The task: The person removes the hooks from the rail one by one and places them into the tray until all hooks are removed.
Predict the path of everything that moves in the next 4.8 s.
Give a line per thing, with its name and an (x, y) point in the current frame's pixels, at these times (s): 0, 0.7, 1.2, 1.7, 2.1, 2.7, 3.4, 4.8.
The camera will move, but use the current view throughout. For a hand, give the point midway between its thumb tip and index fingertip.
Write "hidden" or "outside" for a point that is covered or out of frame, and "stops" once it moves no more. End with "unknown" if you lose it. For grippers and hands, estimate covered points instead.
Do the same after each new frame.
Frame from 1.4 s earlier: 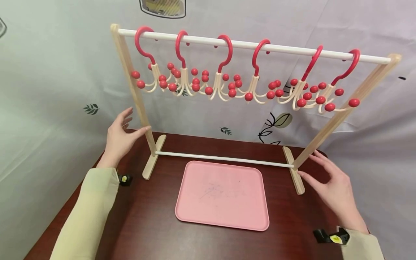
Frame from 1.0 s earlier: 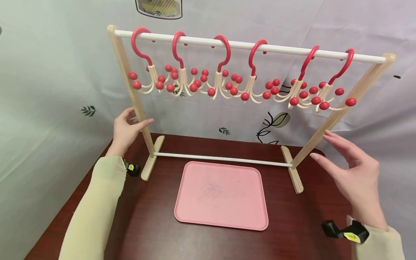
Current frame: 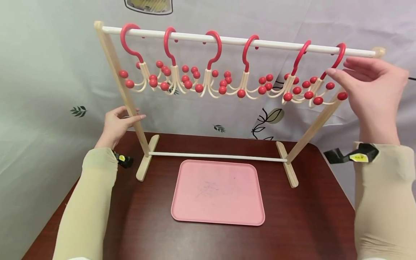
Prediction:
red and cream multi-prong hook: (318, 82) (319, 82) (331, 77) (344, 81) (337, 101) (291, 144) (232, 175) (194, 169)
right hand: (343, 65) (337, 60) (358, 53) (380, 54) (365, 80) (306, 133) (237, 168) (196, 162)

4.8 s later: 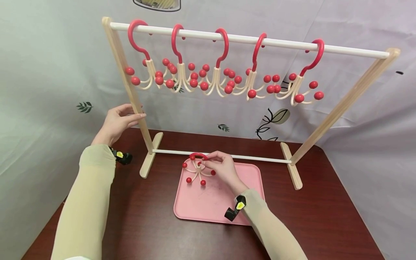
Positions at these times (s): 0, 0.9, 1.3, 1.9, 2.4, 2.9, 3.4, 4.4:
red and cream multi-prong hook: (299, 79) (299, 79) (299, 79) (299, 79) (299, 79) (299, 79) (302, 80) (323, 74)
right hand: (201, 161) (248, 143) (282, 131) (325, 93) (326, 66) (314, 58) (319, 56) (356, 50)

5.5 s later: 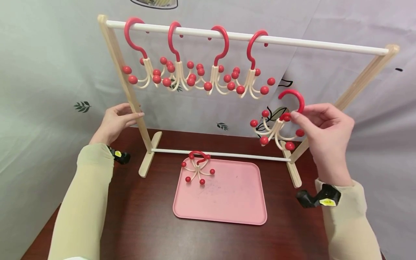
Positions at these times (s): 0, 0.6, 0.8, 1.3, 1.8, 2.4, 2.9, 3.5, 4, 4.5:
red and cream multi-prong hook: (279, 124) (255, 148) (247, 154) (233, 167) (226, 170) stops
right hand: (298, 111) (266, 140) (257, 147) (239, 160) (232, 164) (229, 165) (240, 146) (272, 115) (280, 84) (266, 53)

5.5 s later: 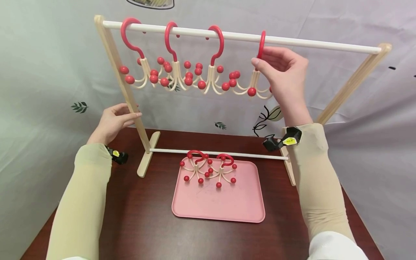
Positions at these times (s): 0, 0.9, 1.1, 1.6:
red and cream multi-prong hook: (255, 74) (278, 77) (283, 77) hidden
right hand: (256, 52) (292, 52) (298, 52) unknown

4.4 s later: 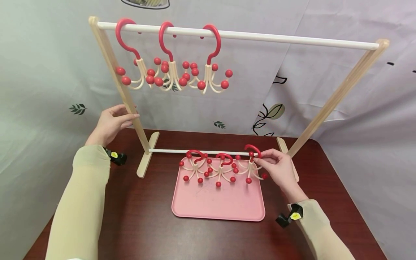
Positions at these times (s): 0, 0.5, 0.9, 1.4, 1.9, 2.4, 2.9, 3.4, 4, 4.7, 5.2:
red and cream multi-prong hook: (251, 165) (247, 168) (243, 169) (243, 169) (243, 169) (240, 169) stops
red and cream multi-prong hook: (208, 69) (208, 69) (208, 69) (208, 69) (208, 69) (208, 69) (208, 69) (208, 69) (210, 70) (225, 62) (232, 80)
right hand: (256, 158) (252, 161) (249, 163) (250, 163) (252, 161) (262, 138) (249, 99) (222, 53) (212, 46) (234, 38) (245, 60)

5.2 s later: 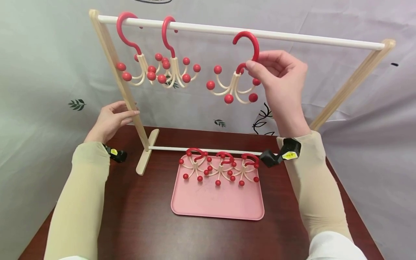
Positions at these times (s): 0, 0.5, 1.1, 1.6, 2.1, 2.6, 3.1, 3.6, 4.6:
red and cream multi-prong hook: (235, 78) (228, 112) (215, 151) (199, 181) (193, 192) stops
right hand: (249, 57) (238, 99) (223, 145) (205, 174) (196, 188) (195, 187) (196, 186) (198, 166) (184, 60)

